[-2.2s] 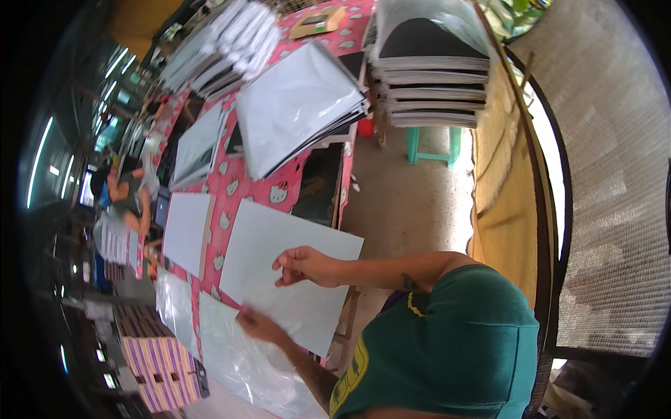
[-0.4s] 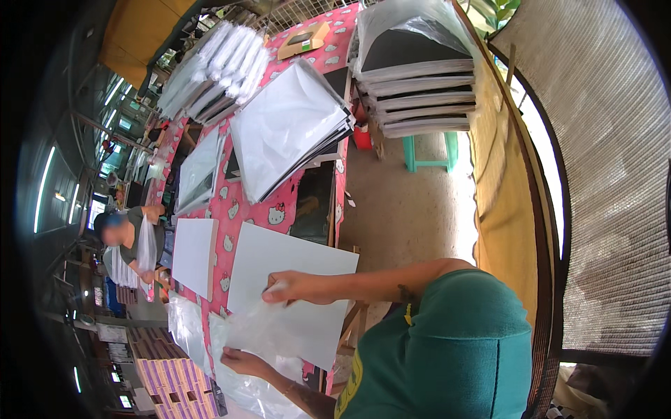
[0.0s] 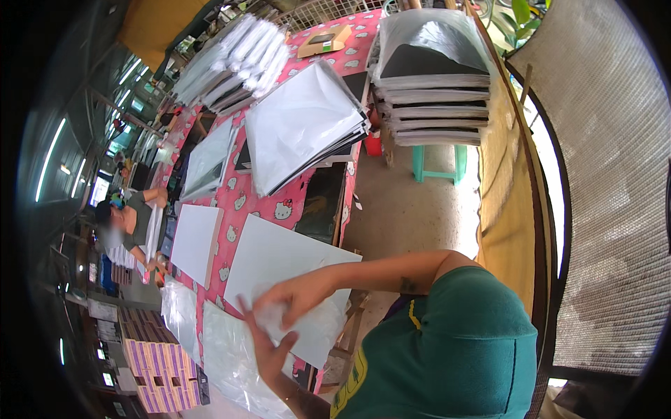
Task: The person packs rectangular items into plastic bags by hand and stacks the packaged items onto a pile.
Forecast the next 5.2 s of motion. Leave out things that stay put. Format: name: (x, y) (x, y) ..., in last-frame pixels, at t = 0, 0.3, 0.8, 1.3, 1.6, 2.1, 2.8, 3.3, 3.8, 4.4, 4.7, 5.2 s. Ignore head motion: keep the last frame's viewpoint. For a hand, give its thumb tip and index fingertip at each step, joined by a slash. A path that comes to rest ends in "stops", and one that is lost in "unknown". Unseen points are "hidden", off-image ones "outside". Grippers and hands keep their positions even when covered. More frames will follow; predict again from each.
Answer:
clear plastic bag: (294, 330) (310, 309) (273, 310) (278, 273) (269, 278) (301, 294) (283, 312) (298, 321) (312, 322) (350, 305) (370, 311) (343, 321)
left hand: (273, 334)/(241, 309) (274, 345)/(273, 342) (226, 359)/(217, 354) (250, 345)/(249, 341) (248, 350)/(228, 349) (274, 359)/(269, 356) (256, 369)/(261, 362) (271, 392)/(275, 383) (237, 399)/(244, 383) (317, 390)/(329, 374) (342, 391)/(343, 375) (324, 371)/(311, 365)
right hand: (289, 315)/(266, 316) (314, 255)/(309, 244) (291, 278)/(290, 260) (293, 214)/(287, 204) (294, 229)/(302, 210) (290, 221)/(282, 229) (289, 238)/(284, 252) (286, 226)/(279, 224) (315, 192)/(302, 221) (347, 188)/(333, 206) (371, 202)/(354, 207) (372, 260)/(356, 250)

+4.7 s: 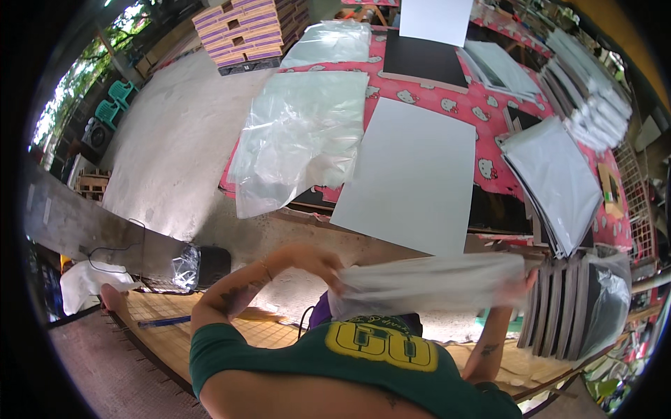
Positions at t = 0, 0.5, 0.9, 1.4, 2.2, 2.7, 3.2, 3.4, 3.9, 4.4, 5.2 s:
white and black board: (411, 173) (411, 173) (406, 192) (440, 93) (454, 98) (552, 125) (559, 182) (560, 182) stops
clear plastic bag: (425, 285) (392, 244) (387, 260) (454, 51) (453, 92) (560, 118) (561, 178) stops
clear plastic bag: hidden hidden hidden hidden hidden hidden (326, 119) (326, 119) (306, 128) (366, 163) (439, 147)
left hand: (337, 268)/(351, 262) (327, 222)/(333, 206) (317, 227)/(322, 215) (335, 28)/(341, 23) (356, 123)/(363, 127) (468, 123)/(462, 126) (508, 153)/(509, 153) (509, 155)/(508, 152) (294, 157)/(287, 150) (351, 158)/(350, 155) (427, 159)/(425, 144)
right hand: (512, 274)/(508, 258) (451, 268)/(460, 252) (467, 281)/(472, 267) (555, 133)/(554, 118) (485, 193)/(484, 189) (572, 200)/(570, 198) (569, 244)/(580, 242) (560, 240)/(580, 235) (534, 200)/(550, 194) (412, 153)/(407, 152) (494, 140)/(483, 147)

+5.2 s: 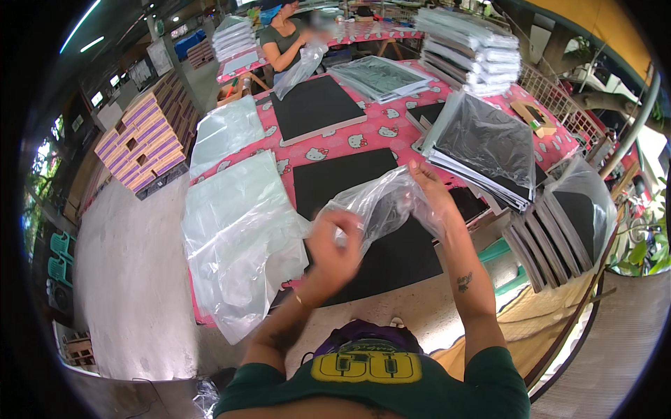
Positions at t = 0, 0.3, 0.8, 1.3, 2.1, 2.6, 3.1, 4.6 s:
white and black board: (362, 228) (362, 228) (362, 228) (362, 228) (362, 228) (362, 228) (362, 228) (347, 142)
clear plastic bag: (372, 207) (359, 213) (399, 207) (412, 229) (439, 238) (376, 251) (412, 263) (346, 98)
left hand: (367, 222)/(358, 209) (377, 204)/(374, 203) (348, 211)/(348, 215) (381, 220)/(398, 197) (352, 277)/(340, 268) (250, 234)/(282, 233) (304, 284)/(309, 289) (230, 147)/(233, 134)
right hand: (415, 164)/(408, 175) (422, 192)/(413, 198) (438, 197)/(425, 197) (445, 208)/(446, 203) (490, 197)/(475, 202) (461, 221)/(445, 229) (467, 225)/(459, 232) (472, 110)/(458, 104)

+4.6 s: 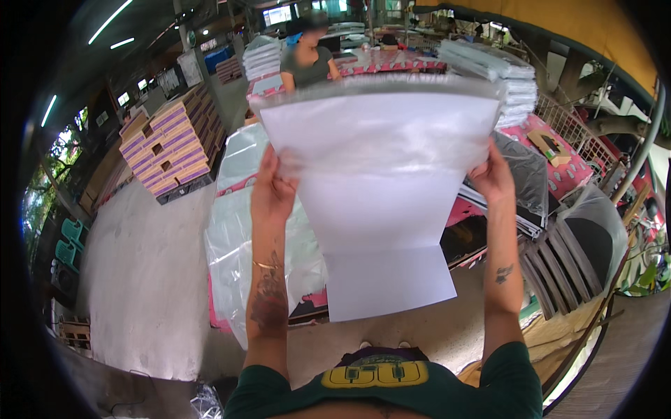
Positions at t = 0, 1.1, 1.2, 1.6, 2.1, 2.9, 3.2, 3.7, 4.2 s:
white and black board: (377, 168) (506, 175) (495, 173) (499, 177) stops
clear plastic bag: (380, 128) (505, 174) (494, 173) stops
clear plastic bag: hidden (280, 242) (280, 242) (280, 242) (261, 263) (293, 272) (324, 268) (318, 261) (351, 265)
left hand: (273, 162)/(275, 150) (447, 172)/(449, 176) (448, 173)/(448, 177) (343, 241)/(339, 233) (253, 272)/(247, 267) (305, 255)/(303, 244) (269, 243)/(251, 241) (353, 266)/(347, 265) (348, 279)/(347, 271)
right hand: (490, 142)/(478, 137) (531, 202)/(542, 197) (512, 207)/(522, 194) (499, 206)/(506, 192) (294, 306)/(289, 292) (338, 255)/(338, 237) (372, 256)/(375, 261) (368, 256)/(368, 251) (399, 265)/(391, 264)

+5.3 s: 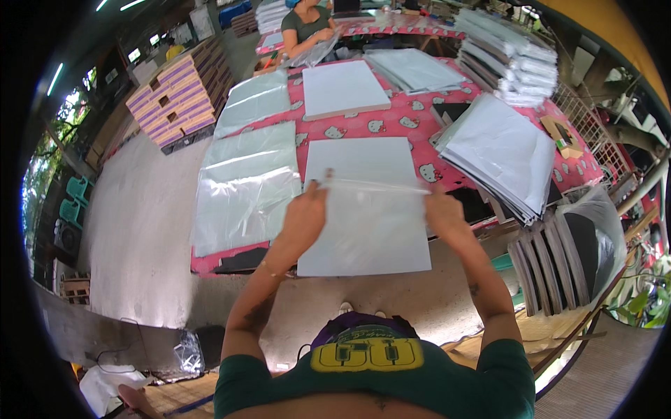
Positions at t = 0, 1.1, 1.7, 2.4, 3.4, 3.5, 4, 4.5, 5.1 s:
white and black board: (363, 204) (363, 204) (363, 204) (360, 224) (354, 117) (366, 112) (498, 139) (494, 149) (494, 149)
clear plastic bag: (369, 222) (366, 278) (388, 276) (366, 284) (350, 110) (365, 105) (500, 135) (494, 147) (494, 147)
left hand: (323, 208)/(323, 193) (276, 226)/(297, 229) (290, 274)/(298, 270) (288, 274)/(288, 264) (289, 184)/(290, 177) (308, 163)/(309, 157) (436, 134)/(439, 137) (312, 189)/(306, 188) (268, 204)/(264, 200)
right hand: (430, 211)/(427, 199) (463, 267)/(458, 273) (466, 267)/(454, 260) (451, 276)/(448, 257) (416, 187)/(416, 181) (421, 176)/(421, 170) (534, 182)/(535, 183) (516, 217)/(522, 212) (272, 215)/(268, 210)

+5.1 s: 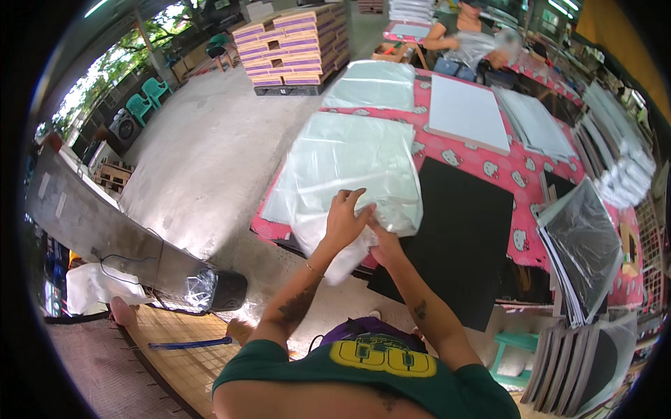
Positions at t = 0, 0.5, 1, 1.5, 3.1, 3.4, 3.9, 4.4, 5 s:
white and black board: (453, 241) (453, 241) (453, 241) (453, 241) (453, 241) (453, 241) (453, 241) (453, 241) (457, 278)
clear plastic bag: (351, 189) (442, 230) (440, 269) (485, 259) (499, 249) (498, 319) (426, 304) (418, 321) (457, 328)
clear plastic bag: (341, 204) (254, 143) (337, 182) (337, 182) hidden hidden hidden hidden hidden
clear plastic bag: hidden hidden (423, 267) (306, 188) (375, 192) stops
left hand: (371, 210)/(367, 203) (213, 130)/(219, 131) (451, 249)/(449, 246) (278, 153)/(273, 153) (416, 258)/(410, 237) (411, 322)/(407, 307) (369, 247)/(369, 257) (358, 295)/(358, 279) (353, 266)/(366, 243)
right hand: (370, 222)/(365, 213) (512, 263)/(508, 258) (468, 260)/(480, 241) (580, 333)/(580, 320) (524, 323)/(533, 307) (560, 308)/(558, 300) (491, 341)/(485, 334) (477, 340)/(484, 325) (557, 330)/(564, 310)

